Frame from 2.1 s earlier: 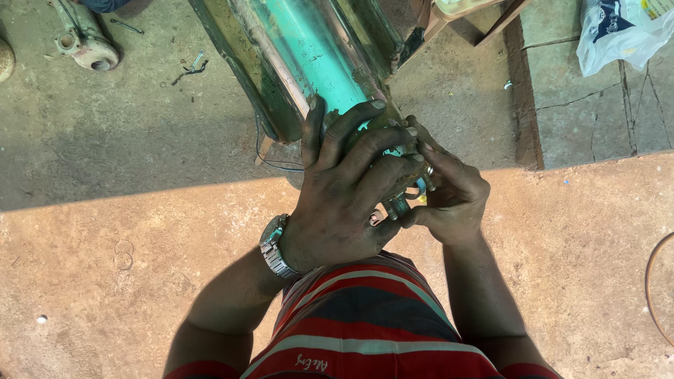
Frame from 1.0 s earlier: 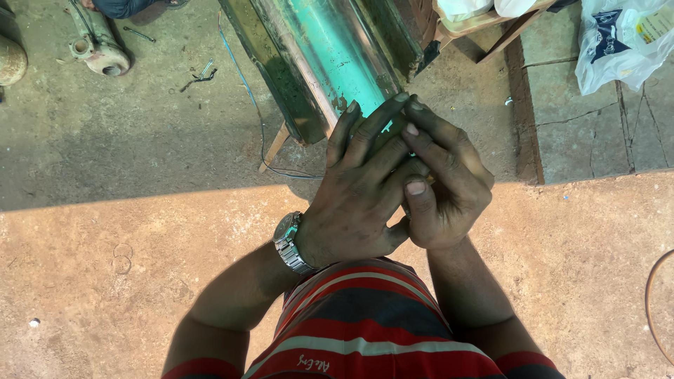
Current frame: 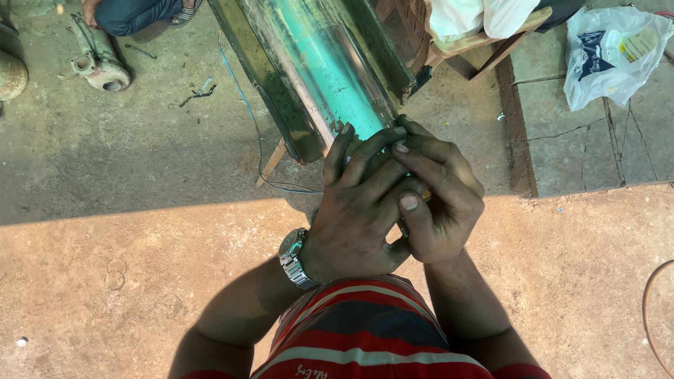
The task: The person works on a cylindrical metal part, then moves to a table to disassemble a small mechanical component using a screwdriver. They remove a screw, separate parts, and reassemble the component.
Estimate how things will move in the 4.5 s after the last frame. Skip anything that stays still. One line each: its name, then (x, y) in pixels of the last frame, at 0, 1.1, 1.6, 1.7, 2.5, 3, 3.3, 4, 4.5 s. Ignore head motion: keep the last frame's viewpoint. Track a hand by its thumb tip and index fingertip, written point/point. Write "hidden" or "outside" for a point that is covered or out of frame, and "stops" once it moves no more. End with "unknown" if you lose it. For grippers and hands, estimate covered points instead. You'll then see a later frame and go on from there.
long metal cylinder with teal paint (pump motor): (341, 84) (337, 84) (332, 83) (332, 81) (319, 51) (315, 46) (299, 16) (302, 29) (310, 33)
left hand: (420, 228)/(424, 176) (418, 223)/(418, 181) (394, 256)/(406, 181) (382, 217)/(401, 172) (382, 131)/(394, 114) (375, 125)/(384, 108) (374, 120)/(386, 98) (382, 122)/(389, 101) (371, 127)/(374, 105)
right hand: (403, 194)/(399, 151) (392, 198)/(391, 151) (420, 197)/(405, 164) (422, 217)/(405, 183) (349, 229)/(355, 208) (352, 214)/(358, 212) (358, 215)/(365, 215) (350, 227)/(363, 219) (339, 206)/(337, 201)

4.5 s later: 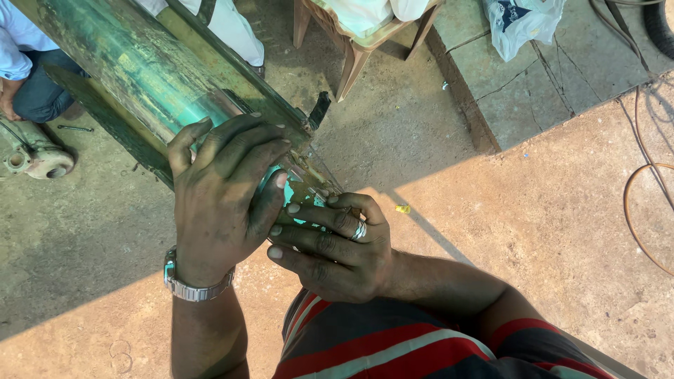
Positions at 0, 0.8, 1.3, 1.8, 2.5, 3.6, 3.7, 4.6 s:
long metal cylinder with teal paint (pump motor): (190, 103) (187, 102) (186, 103) (192, 109) (188, 106) (202, 122) (202, 123) (209, 117)
left hand: (285, 169)/(284, 145) (284, 168)/(280, 142) (287, 170)/(292, 146) (301, 186)/(308, 160) (299, 189)/(311, 165) (313, 203)/(324, 176) (313, 204)/(324, 175) (328, 208)/(335, 174)
right hand: (280, 254)/(273, 252) (300, 273)/(288, 266) (304, 264)/(293, 262) (304, 261)/(296, 263) (285, 269)/(304, 261) (293, 265)/(300, 253) (295, 265)/(299, 254) (310, 255)/(316, 245)

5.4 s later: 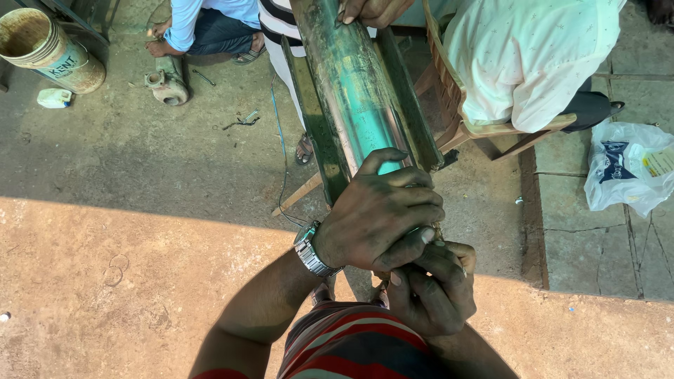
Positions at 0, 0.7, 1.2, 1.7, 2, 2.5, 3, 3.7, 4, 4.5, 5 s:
long metal cylinder with teal paint (pump motor): (364, 118) (366, 123) (368, 127) (368, 128) (365, 123) (364, 120) (363, 123) (366, 127) (369, 130) (370, 134) (365, 128)
left hand: (427, 242)/(439, 218) (429, 241)/(436, 218) (431, 237)/(438, 216) (428, 240)/(433, 220) (427, 242)/(435, 218) (425, 241)/(430, 222) (426, 243)/(432, 219) (437, 254)/(438, 221) (433, 249)/(435, 220) (428, 243)/(434, 217) (432, 242)/(434, 217)
right hand: (394, 269)/(405, 272) (393, 268)/(405, 273) (394, 270)/(404, 273) (392, 273)/(402, 275) (392, 275)/(400, 275) (389, 275)/(393, 272) (391, 264)/(400, 245) (410, 259)/(408, 248) (407, 261)/(404, 246) (404, 259)/(407, 239) (409, 255)/(407, 239)

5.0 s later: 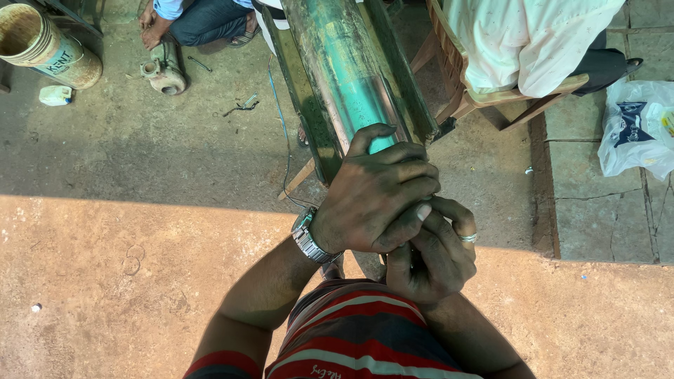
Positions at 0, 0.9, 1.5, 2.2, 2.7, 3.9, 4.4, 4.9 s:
long metal cylinder with teal paint (pump motor): (356, 101) (359, 102) (360, 105) (376, 143) (373, 140) (368, 119) stops
left hand: (429, 215)/(433, 189) (433, 220)/(435, 191) (430, 217)/(433, 192) (425, 273)/(435, 234) (423, 259)/(431, 231) (405, 237)/(435, 225) (412, 257)/(437, 230) (419, 250)/(439, 231)
right hand: (407, 229)/(404, 213) (406, 227)/(408, 214) (406, 232)/(406, 219) (485, 239)/(471, 230) (435, 255)/(441, 213) (426, 282)/(444, 216) (425, 277)/(442, 219) (420, 274)/(456, 217)

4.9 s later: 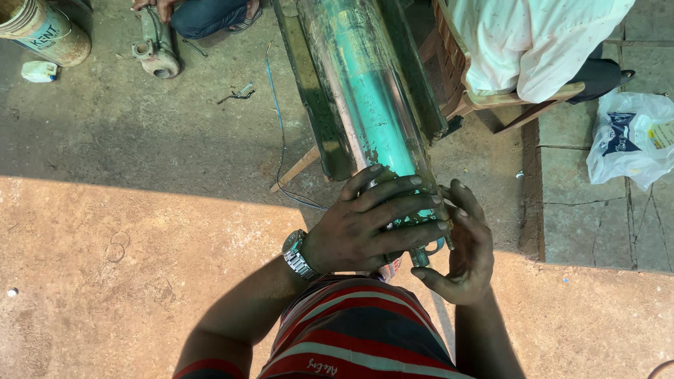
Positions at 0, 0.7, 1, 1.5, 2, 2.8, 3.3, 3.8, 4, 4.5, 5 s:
left hand: (418, 249)/(440, 231) (419, 251)/(443, 229) (416, 265)/(441, 229) (406, 287)/(441, 229) (432, 275)/(446, 225) (430, 278)/(443, 232) (427, 280)/(440, 234) (423, 283)/(435, 232) (423, 288)/(430, 232) (422, 285)/(432, 231) (426, 291)/(439, 229)
right hand: (417, 272)/(457, 217) (432, 257)/(408, 268) (429, 253)/(411, 273) (430, 258)/(405, 263) (439, 261)/(410, 268) (429, 271)/(408, 271) (427, 275)/(406, 270) (416, 271)/(400, 271) (412, 274)/(394, 268) (414, 272)/(392, 270) (427, 247)/(402, 267)

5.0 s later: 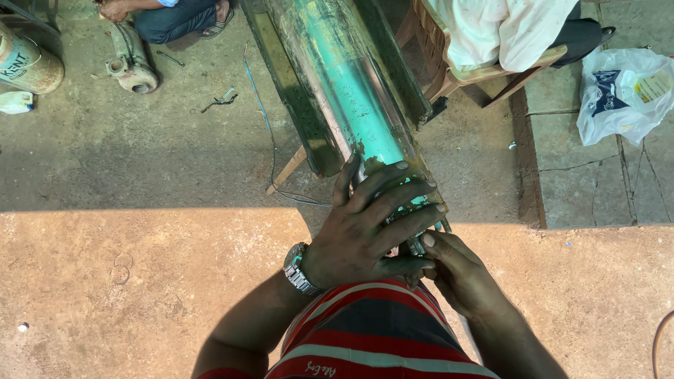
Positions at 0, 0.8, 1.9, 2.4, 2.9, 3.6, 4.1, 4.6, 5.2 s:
long metal cylinder with teal paint (pump motor): (360, 107) (357, 109) (347, 106) (339, 104) (338, 102) (339, 106) (345, 109) (352, 110) (354, 109)
left hand: (431, 274)/(437, 212) (430, 294)/(443, 209) (424, 258)/(430, 217) (417, 258)/(427, 221) (414, 258)/(425, 223) (416, 261)/(425, 225) (422, 267)/(431, 220) (412, 273)/(433, 220) (421, 277)/(432, 218)
right hand: (428, 231)/(405, 253) (416, 246)/(423, 249) (426, 240)/(406, 262) (417, 243)/(392, 269) (417, 241)/(394, 276) (419, 244)/(393, 278) (426, 242)/(401, 275) (421, 248)/(410, 279) (413, 251)/(408, 245)

